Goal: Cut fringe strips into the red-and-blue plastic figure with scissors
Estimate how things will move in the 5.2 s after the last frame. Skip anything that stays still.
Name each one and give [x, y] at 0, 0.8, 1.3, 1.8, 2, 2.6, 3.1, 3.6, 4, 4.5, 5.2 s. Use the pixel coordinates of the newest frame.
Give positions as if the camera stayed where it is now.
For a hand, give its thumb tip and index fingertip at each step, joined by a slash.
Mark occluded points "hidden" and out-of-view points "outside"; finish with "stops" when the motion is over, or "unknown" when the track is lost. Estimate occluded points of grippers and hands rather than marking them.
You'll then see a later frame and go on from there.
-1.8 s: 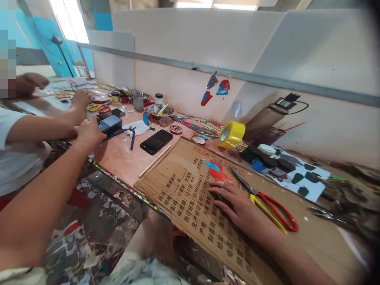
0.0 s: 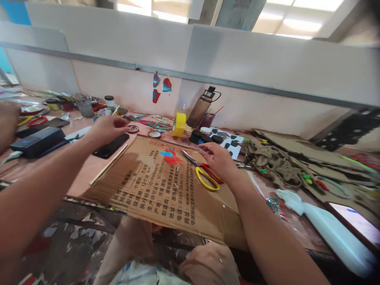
red-and-blue plastic figure: [170, 158] [170, 158] [170, 158] [170, 158] [170, 158] [170, 158] [172, 156] [186, 152] [188, 151] [183, 155] [181, 153]
left hand: [132, 128]/[127, 127] [169, 153]/[164, 147] [168, 156]/[168, 143] [169, 150]/[169, 144] [164, 138]/[164, 137] [158, 136]/[159, 136] [159, 134]/[159, 136] [188, 157]/[181, 155] [186, 159]/[181, 157] [187, 160]/[184, 157] [187, 155]/[183, 154]
right hand: [200, 150]/[196, 148] [208, 167]/[207, 164] [187, 160]/[186, 152] [179, 155]/[181, 148] [170, 150]/[170, 143] [168, 155]/[166, 149] [170, 152]/[167, 146] [188, 145]/[190, 140] [193, 146]/[196, 144] [189, 156]/[192, 152] [188, 147]/[191, 149]

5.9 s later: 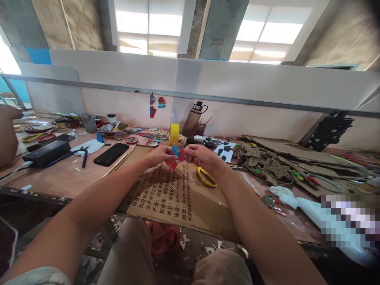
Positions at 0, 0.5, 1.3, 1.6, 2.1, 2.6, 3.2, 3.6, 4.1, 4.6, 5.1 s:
red-and-blue plastic figure: [175, 156] [171, 154] [174, 156] [174, 155] [174, 155] [176, 154] [177, 153] [180, 154] [170, 142] [166, 134] [172, 134]
scissors with red and yellow handles: [204, 175] [204, 175] [204, 175] [204, 175] [204, 175] [204, 175] [204, 175] [204, 175] [203, 171] [199, 158] [196, 161]
right hand: [181, 151]/[187, 153] [188, 139]/[194, 143] [181, 150]/[186, 150] [181, 151]/[184, 149] [183, 155]/[183, 151] [183, 147]/[188, 144] [183, 145]/[186, 149] [188, 138]/[191, 145] [205, 172]/[205, 170] [196, 163]/[191, 152] [184, 158]/[189, 161]

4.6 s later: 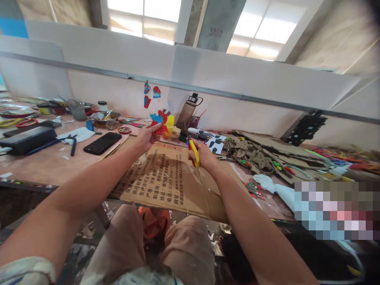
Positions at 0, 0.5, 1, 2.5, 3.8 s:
left hand: [162, 124]/[160, 124] [168, 122]/[166, 122] [169, 121]/[166, 122] [168, 124]/[166, 123] [170, 125]/[167, 126]
right hand: [189, 153]/[185, 142] [178, 146]/[182, 150] [177, 144]/[183, 153] stops

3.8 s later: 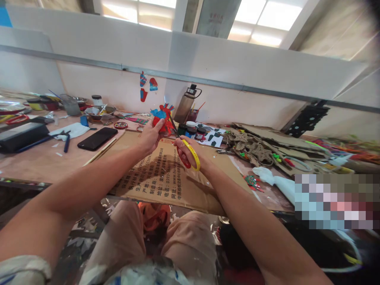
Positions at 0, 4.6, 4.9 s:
red-and-blue plastic figure: [162, 119] [172, 116] [173, 116]
left hand: [166, 118]/[163, 120] [170, 123]/[165, 123] [172, 124]/[166, 124]

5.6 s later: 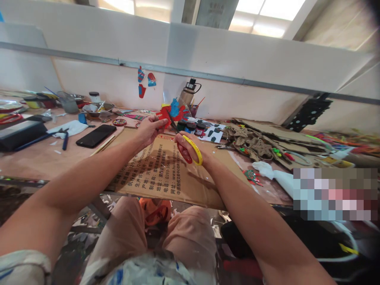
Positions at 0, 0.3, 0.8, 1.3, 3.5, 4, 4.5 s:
red-and-blue plastic figure: [173, 113] [174, 113] [174, 114] [175, 115] [168, 120] stops

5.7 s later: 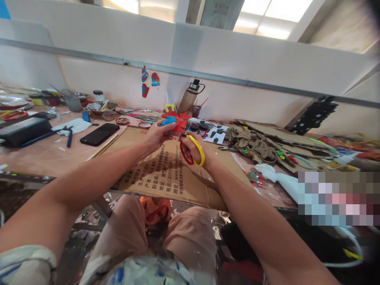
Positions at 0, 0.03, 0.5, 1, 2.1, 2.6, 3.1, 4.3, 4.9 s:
red-and-blue plastic figure: [175, 122] [175, 122] [175, 123] [173, 124] [175, 126] [175, 127] [174, 126] [171, 127] [172, 129]
left hand: [179, 124]/[174, 123] [178, 124]/[173, 123] [177, 124]/[173, 123] [171, 118]/[169, 119] [175, 123]/[172, 121] [175, 123]/[172, 121] [174, 123]/[171, 121] [172, 117]/[166, 118] [174, 121]/[166, 122]

